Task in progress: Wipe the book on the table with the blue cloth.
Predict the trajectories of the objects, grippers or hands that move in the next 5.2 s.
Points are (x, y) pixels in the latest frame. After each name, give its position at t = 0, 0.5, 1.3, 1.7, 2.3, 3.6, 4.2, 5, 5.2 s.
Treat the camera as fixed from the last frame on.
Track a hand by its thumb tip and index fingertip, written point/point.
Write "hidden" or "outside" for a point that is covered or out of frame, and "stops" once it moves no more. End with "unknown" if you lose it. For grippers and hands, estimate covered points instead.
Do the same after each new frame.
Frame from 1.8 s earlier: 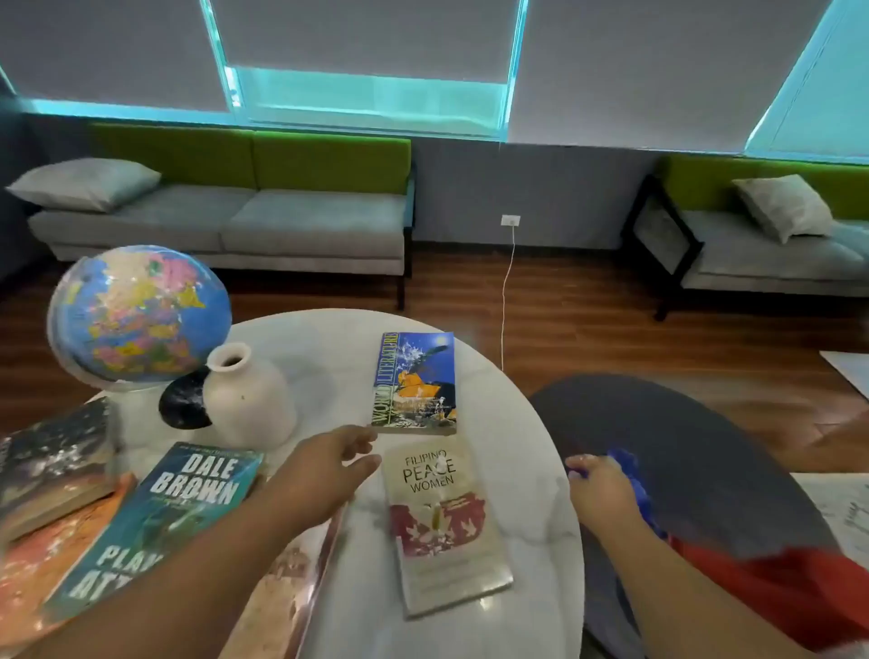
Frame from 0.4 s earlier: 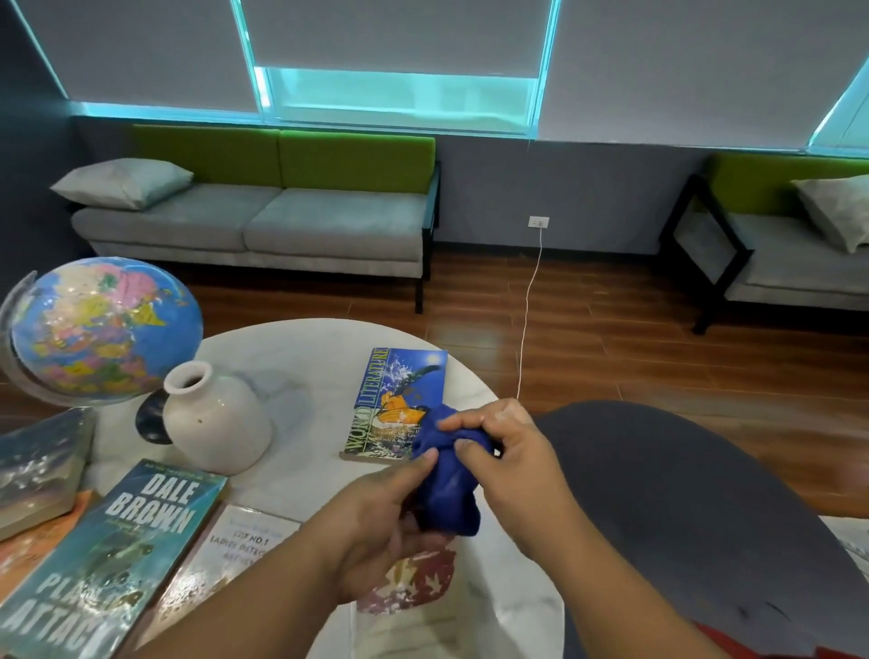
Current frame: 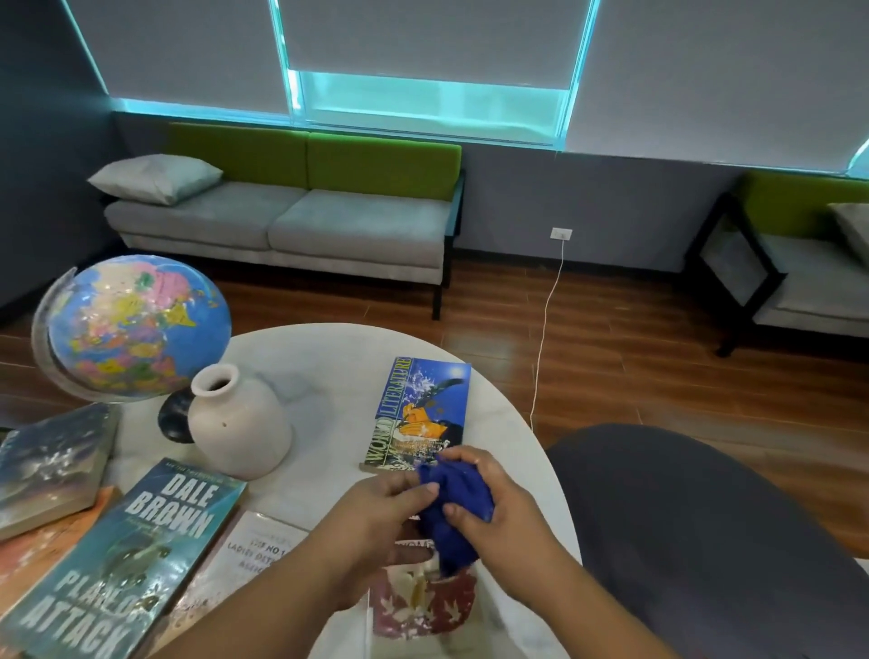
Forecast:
blue cloth: (456, 510) (488, 450) (484, 505) (467, 470) (476, 494) (449, 477) (448, 478) (435, 478) (429, 488)
blue World Literature book: (418, 414) (418, 414) (418, 414) (418, 416) (409, 440) stops
left hand: (437, 491)/(443, 492) (364, 453)/(356, 439) (375, 520)/(382, 514) (371, 464)/(377, 450) (357, 514)/(357, 485) (356, 520)/(377, 469) (355, 521)/(377, 469) (367, 521)/(376, 470) (366, 521)/(377, 471)
right hand: (449, 514)/(439, 457) (497, 450)/(479, 419) (483, 501)/(469, 480) (469, 468)/(452, 455) (484, 499)/(458, 491) (452, 478)/(445, 466) (449, 484)/(454, 465) (440, 482)/(430, 463) (434, 491)/(420, 475)

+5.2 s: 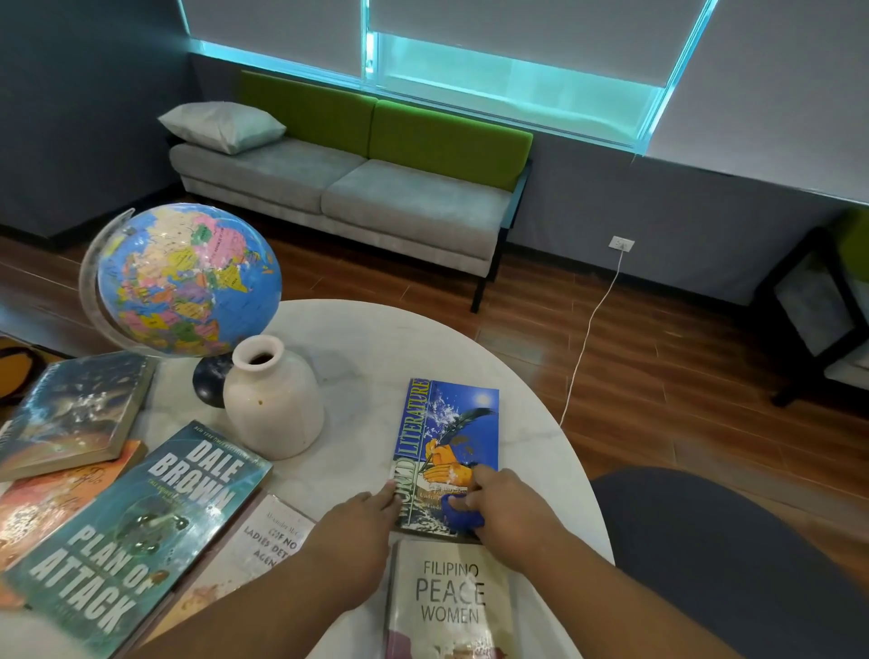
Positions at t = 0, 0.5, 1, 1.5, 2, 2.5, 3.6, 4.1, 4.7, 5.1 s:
blue cloth: (462, 508) (458, 497) (446, 493) (435, 499) (417, 496) (460, 519) (479, 468) (482, 457) (476, 464) (459, 461)
left hand: (391, 533)/(410, 479) (385, 538)/(408, 480) (384, 539)/(407, 481) (367, 550)/(399, 493) (357, 555)/(395, 497) (386, 542)/(402, 484) (397, 537)/(403, 487) stops
right hand: (468, 514)/(453, 491) (472, 507)/(450, 481) (456, 505)/(444, 473) (454, 509)/(432, 482) (440, 516)/(409, 473) (460, 531)/(441, 509) (491, 479)/(473, 449) (502, 470)/(480, 438) (486, 472)/(489, 461) (464, 472)/(463, 454)

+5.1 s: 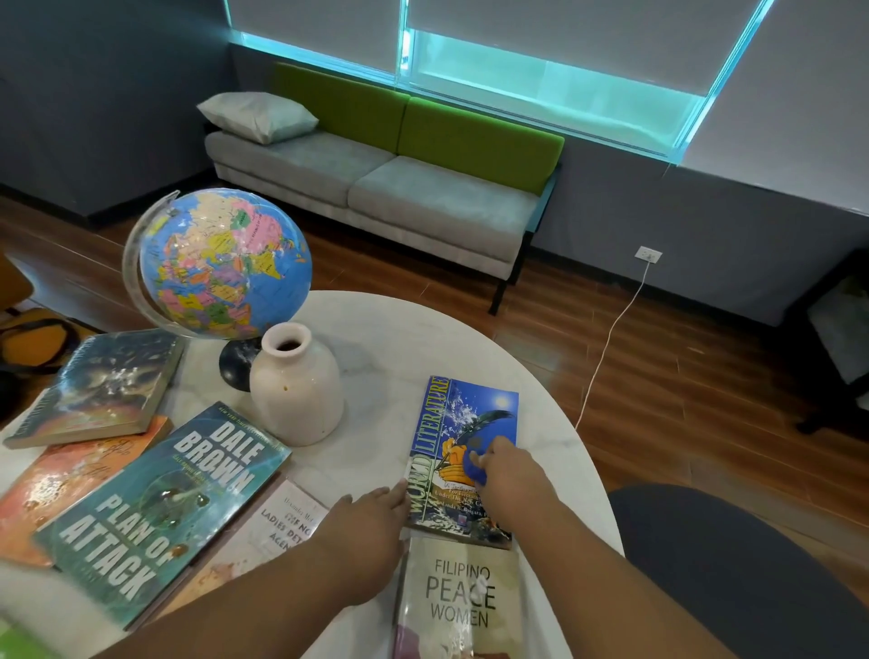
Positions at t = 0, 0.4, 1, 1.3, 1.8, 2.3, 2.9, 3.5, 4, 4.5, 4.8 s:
blue cloth: (475, 462) (458, 484) (432, 472) (460, 504) (491, 508) (492, 502) (440, 521) (269, 574) (189, 570) (229, 525) (236, 500)
blue World Literature book: (462, 458) (463, 457) (463, 455) (460, 454) (462, 458) (468, 451) (392, 498) (187, 605) (53, 624) (109, 599) (131, 586)
left hand: (407, 536)/(421, 485) (405, 537)/(419, 484) (400, 538)/(415, 485) (370, 525)/(387, 514) (390, 487)/(392, 489) (443, 474)/(444, 462) (356, 588)/(361, 516) outside/(122, 630) outside outside/(38, 599) outside/(50, 590)
right hand: (479, 474)/(479, 456) (469, 500)/(449, 460) (449, 486)/(427, 448) (463, 504)/(452, 488) (485, 506)/(491, 505) (480, 503)/(497, 512) (444, 533)/(410, 490) (295, 577)/(251, 527) (201, 565)/(184, 503) (233, 530)/(212, 472) (228, 496)/(224, 446)

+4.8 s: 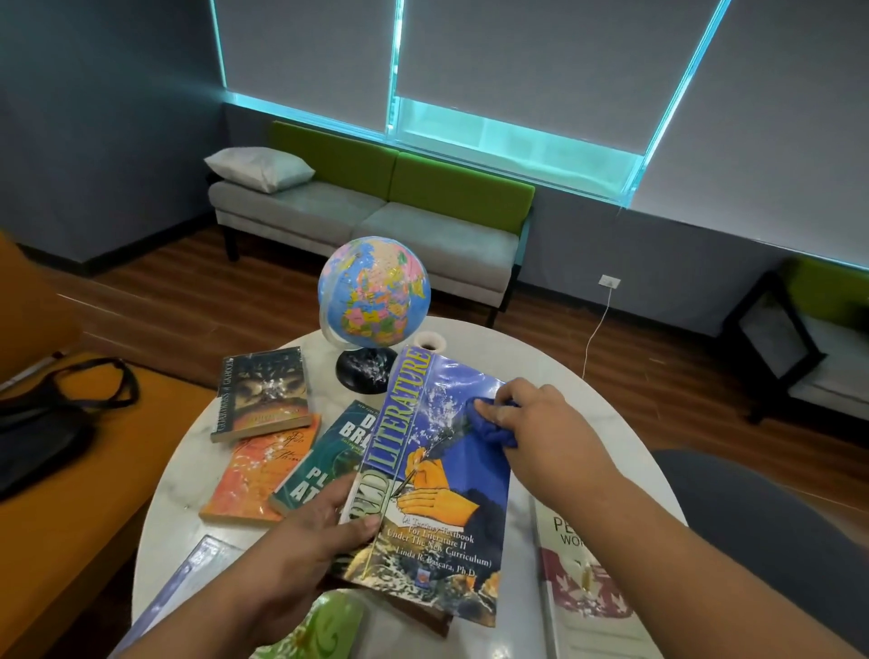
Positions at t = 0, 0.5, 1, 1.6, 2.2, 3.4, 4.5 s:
blue cloth: (490, 423) (481, 429) (477, 415) (473, 423) (471, 443) (464, 479) (466, 462)
blue World Literature book: (432, 482) (429, 489) (435, 493) (446, 505) (448, 505) (443, 495) (446, 479)
left hand: (392, 530)/(395, 483) (388, 533)/(398, 484) (397, 540)/(406, 487) (398, 552)/(417, 497) (414, 552)/(420, 495) (408, 533)/(413, 490) (413, 521)/(415, 479)
right hand: (489, 418)/(469, 394) (487, 428)/(460, 396) (473, 414)/(462, 387) (475, 425)/(450, 394) (468, 447)/(447, 407) (461, 489)/(443, 464) (467, 475)/(443, 459)

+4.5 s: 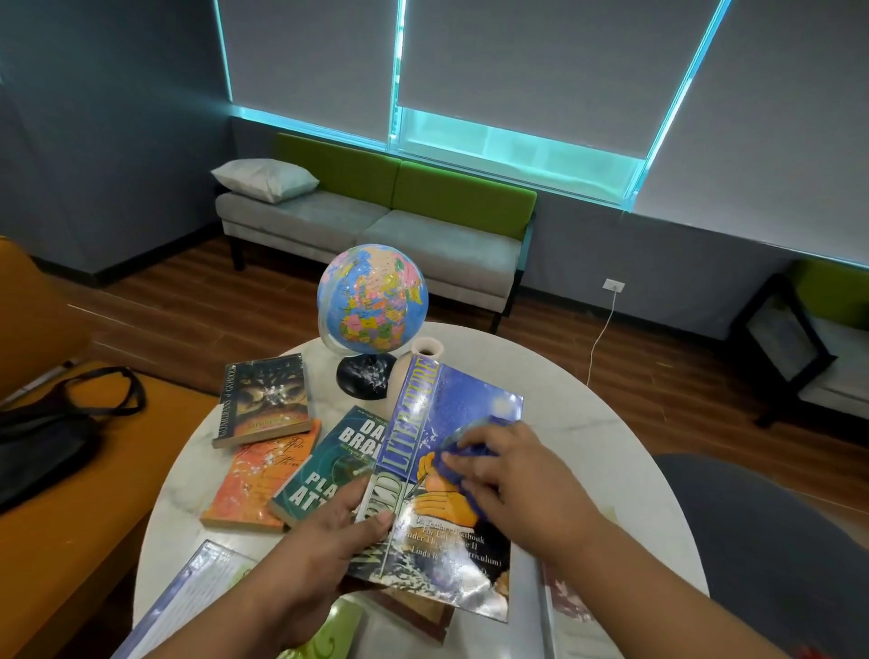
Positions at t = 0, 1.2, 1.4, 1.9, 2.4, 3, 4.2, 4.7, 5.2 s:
blue cloth: (459, 465) (436, 483) (454, 445) (455, 447) (432, 461) (474, 400) (411, 474) (436, 438) (431, 442)
blue World Literature book: (440, 482) (450, 497) (449, 495) (450, 499) (459, 497) (452, 499) (438, 447) (455, 463) (442, 439)
left hand: (405, 524)/(409, 482) (405, 528)/(417, 489) (409, 525)/(420, 486) (410, 532)/(418, 487) (408, 525)/(423, 481) (413, 524)/(422, 484) (403, 504)/(413, 449) (410, 559)/(428, 462) (379, 557)/(415, 450)
right hand: (460, 478)/(437, 462) (432, 504)/(409, 482) (451, 461)/(431, 438) (453, 463)/(435, 439) (436, 476)/(414, 452) (464, 412)/(450, 388) (408, 494)/(388, 467) (428, 444)/(408, 417) (426, 459)/(404, 431)

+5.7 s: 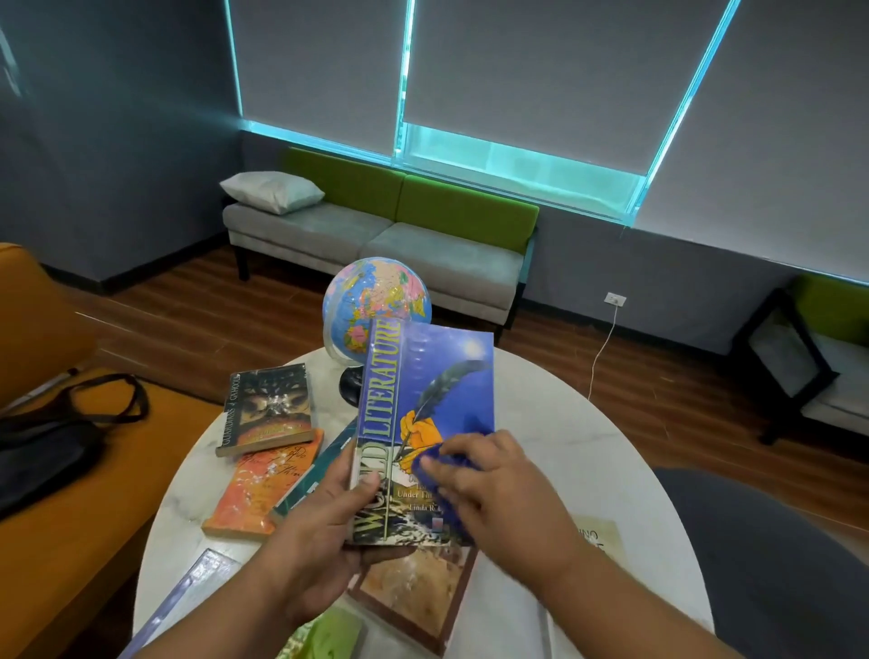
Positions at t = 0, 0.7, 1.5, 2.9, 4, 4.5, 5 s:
blue cloth: (439, 482) (490, 387) (403, 463) (502, 393) (439, 516) (516, 410) (471, 558)
blue World Literature book: (424, 432) (436, 464) (453, 455) (450, 483) (420, 450) (429, 490) (402, 427)
left hand: (389, 477)/(397, 434) (391, 507)/(404, 452) (399, 494)/(417, 441) (408, 495)/(410, 454) (367, 476)/(376, 443) (383, 502)/(393, 462) (356, 465)/(367, 431)
right hand: (441, 487)/(416, 467) (478, 394)/(468, 373) (408, 472)/(383, 444) (496, 410)/(490, 381) (440, 534)/(420, 497) (518, 412)/(511, 383) (473, 557)/(447, 539)

